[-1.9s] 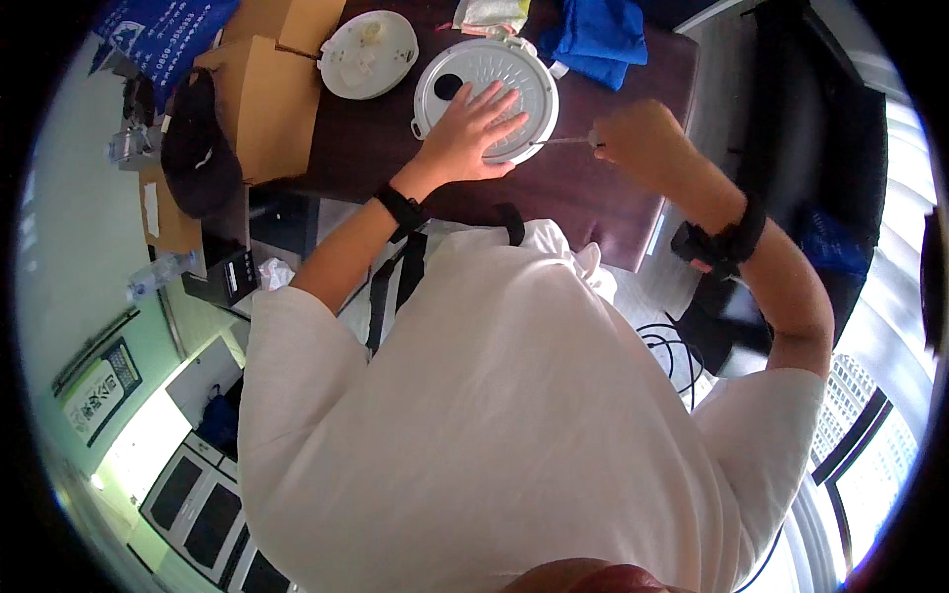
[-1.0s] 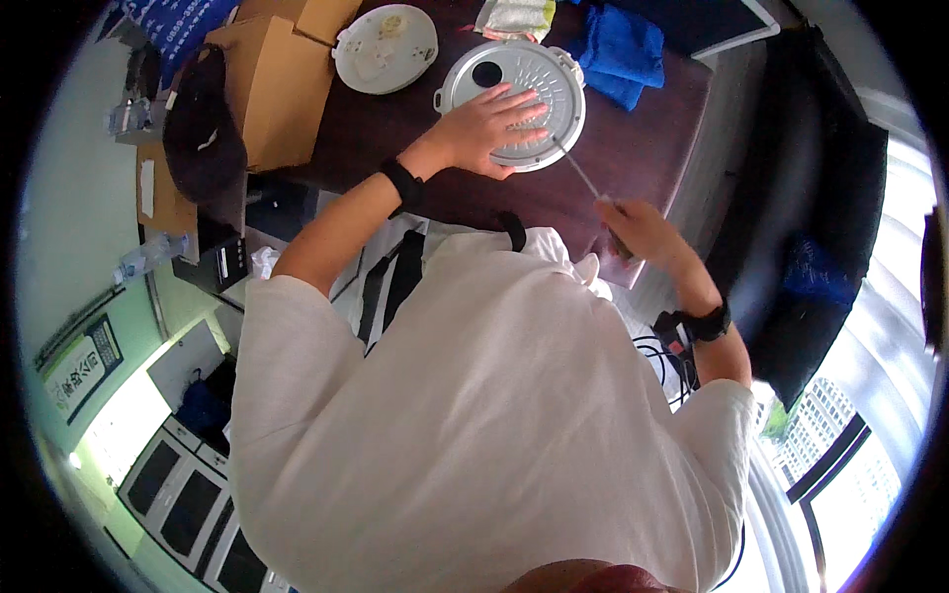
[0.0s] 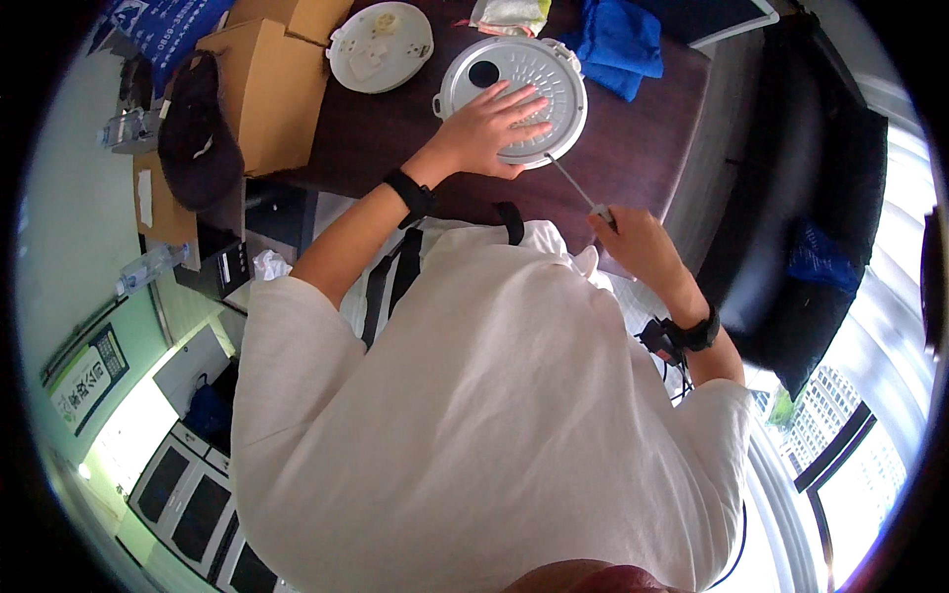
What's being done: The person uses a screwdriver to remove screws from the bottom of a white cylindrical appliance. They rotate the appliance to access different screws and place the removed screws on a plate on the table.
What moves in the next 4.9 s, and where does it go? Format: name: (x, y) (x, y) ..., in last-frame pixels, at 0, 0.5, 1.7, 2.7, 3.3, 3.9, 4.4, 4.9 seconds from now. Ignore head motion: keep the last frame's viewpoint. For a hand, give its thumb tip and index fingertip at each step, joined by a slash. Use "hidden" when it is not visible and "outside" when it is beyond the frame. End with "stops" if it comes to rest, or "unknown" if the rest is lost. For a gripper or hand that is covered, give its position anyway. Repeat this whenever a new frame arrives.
screwdriver with gray handle: (596, 209) (586, 181) (611, 179) (601, 137) (608, 194) (605, 192) stops
right hand: (590, 216)/(610, 231) (594, 204)/(609, 207) (611, 189)/(629, 191) (621, 143)/(624, 140) (605, 200)/(622, 228) (602, 198)/(623, 221) (596, 202)/(618, 221) (595, 197)/(610, 217)

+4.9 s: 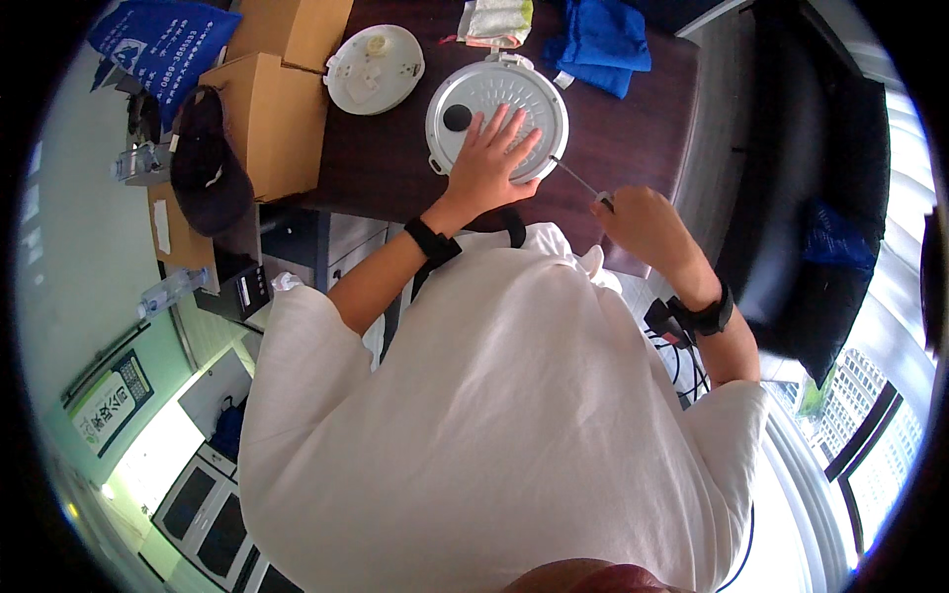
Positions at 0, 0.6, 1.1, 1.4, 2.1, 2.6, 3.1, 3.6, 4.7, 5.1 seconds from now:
screwdriver with gray handle: (601, 196) (578, 166) (608, 148) (601, 194) (595, 196) (594, 194) (577, 170) (564, 137) (595, 184) (599, 185)
left hand: (531, 176)/(541, 132) (529, 175)/(536, 133) (528, 175)/(536, 131) (528, 175)/(537, 132) (528, 175)/(536, 132) (529, 174)/(536, 132) (527, 174)/(536, 131) (527, 176)/(534, 133) (537, 165)/(531, 106) (538, 159)/(530, 86)
right hand: (597, 202)/(615, 219) (611, 204)/(605, 198) (609, 163)/(626, 163) (598, 199)/(616, 227) (593, 199)/(611, 233) (589, 203)/(613, 223) (609, 213)/(608, 204) (592, 118)/(591, 116) (596, 192)/(607, 211) (599, 192)/(612, 208)

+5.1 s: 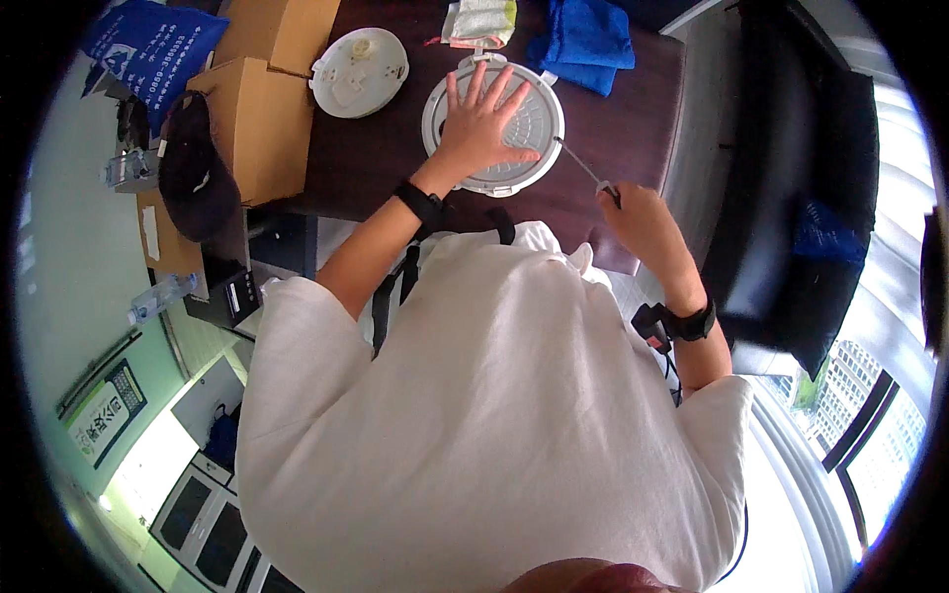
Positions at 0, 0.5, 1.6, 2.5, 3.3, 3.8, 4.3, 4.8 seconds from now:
screwdriver with gray handle: (601, 184) (600, 155) (620, 125) (618, 174) (614, 170) (594, 159) (612, 125) (561, 135)
right hand: (602, 191)/(614, 207) (624, 183)/(623, 179) (625, 132)/(636, 128) (632, 189)/(641, 178) (625, 178)/(635, 178) (605, 178)/(613, 172) (636, 124)/(623, 114) (593, 152)/(586, 148)

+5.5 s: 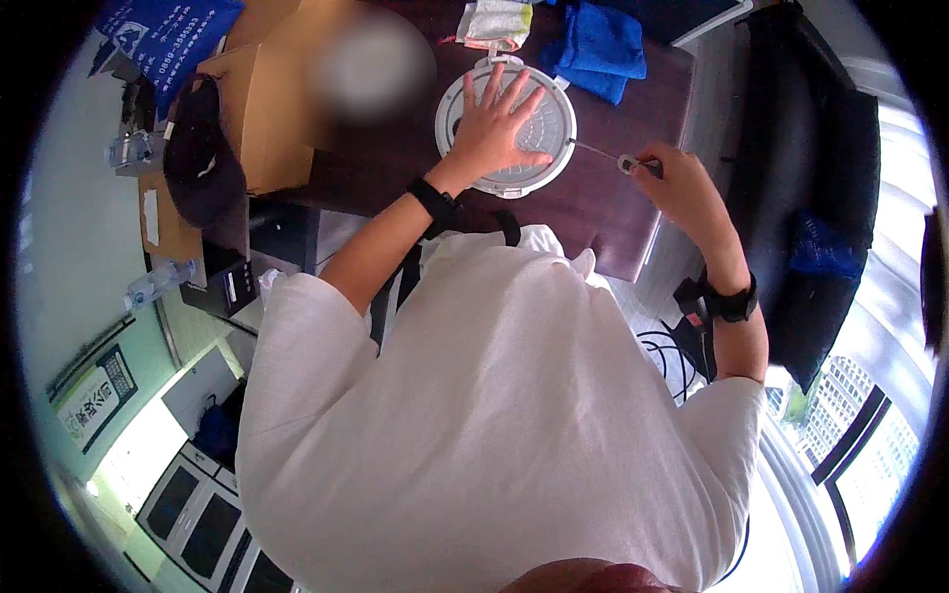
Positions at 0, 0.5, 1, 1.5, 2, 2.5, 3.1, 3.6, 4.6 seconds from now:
right hand: (635, 165)/(642, 166) (635, 165)/(639, 164) (635, 162)/(641, 164) (630, 159)/(637, 162) (626, 156)/(637, 165) (627, 159)/(637, 166) (622, 162)/(636, 172) (626, 177)/(650, 191) (636, 177)/(649, 180)

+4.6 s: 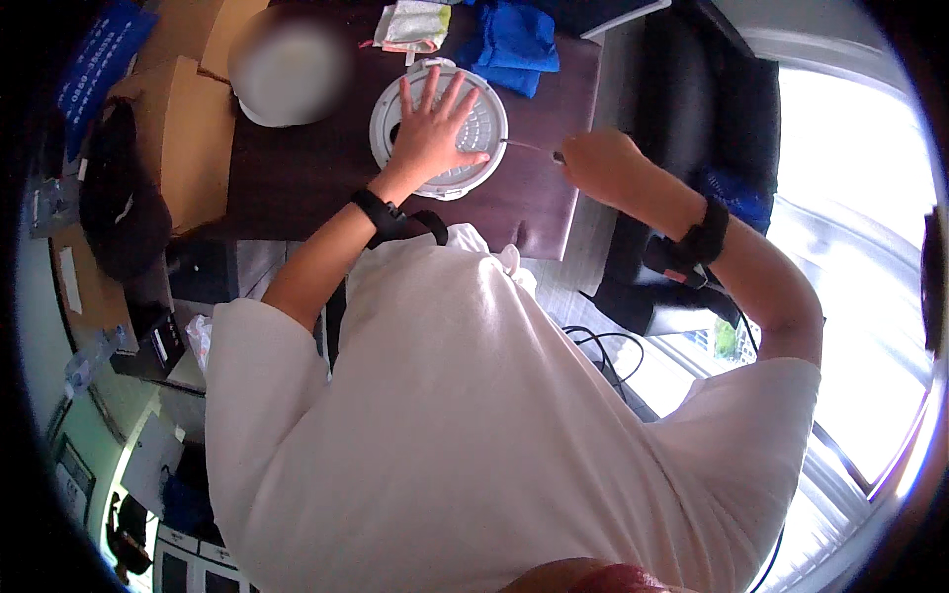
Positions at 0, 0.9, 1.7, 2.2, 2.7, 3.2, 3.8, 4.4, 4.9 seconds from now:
white rice cooker: (437, 129) (416, 125) (443, 112) (452, 135) (442, 154) (458, 144) stops
screwdriver with gray handle: (556, 154) (571, 148) (508, 125) (500, 155) (491, 165) hidden hidden hidden (505, 174)
left hand: (484, 156)/(478, 89) (486, 158)/(481, 91) (403, 108)/(384, 79) (426, 223)/(435, 175) (309, 218)/(295, 195) (295, 316)/(292, 324) (313, 312)/(309, 320) (267, 242)/(256, 241) (270, 201)/(258, 189)
right hand: (572, 166)/(584, 167) (586, 162)/(586, 142) (508, 122)/(491, 137) (500, 160)/(478, 165) (487, 188)/(497, 167) (521, 289)/(523, 291) (484, 313)/(485, 321) (504, 243)/(501, 249) (513, 217)/(505, 220)

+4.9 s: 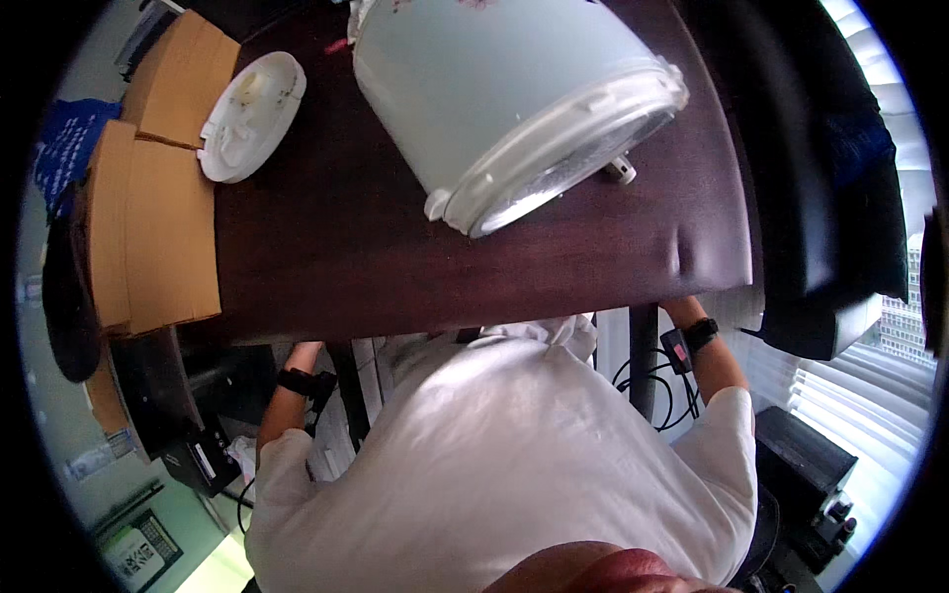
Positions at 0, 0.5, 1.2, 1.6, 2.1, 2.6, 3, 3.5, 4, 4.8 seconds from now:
white rice cooker: (512, 96) (512, 96) (519, 105) (441, 53) (381, 75) (377, 90) (380, 79) (388, 77) (366, 118) (426, 25)
screwdriver with gray handle: (621, 169) (621, 169) (621, 169) (621, 169) (542, 122) (535, 90) (515, 14) outside (473, 29) outside
left hand: (314, 304)/(301, 293) (325, 357)/(326, 329) (575, 161)/(619, 57) (420, 55)/outside (326, 128)/(283, 64) (324, 155)/(280, 54) (309, 133)/(248, 72) (337, 178)/(263, 107) (327, 206)/(245, 105) (378, 75)/(315, 0)
right hand: (649, 254)/(639, 264) (647, 266)/(642, 270) (616, 130)/(621, 133) (534, 94)/(563, 82) (554, 128)/(557, 141) (534, 101)/(523, 111) (506, 18)/(489, 26) outside (469, 39)/(450, 44) outside

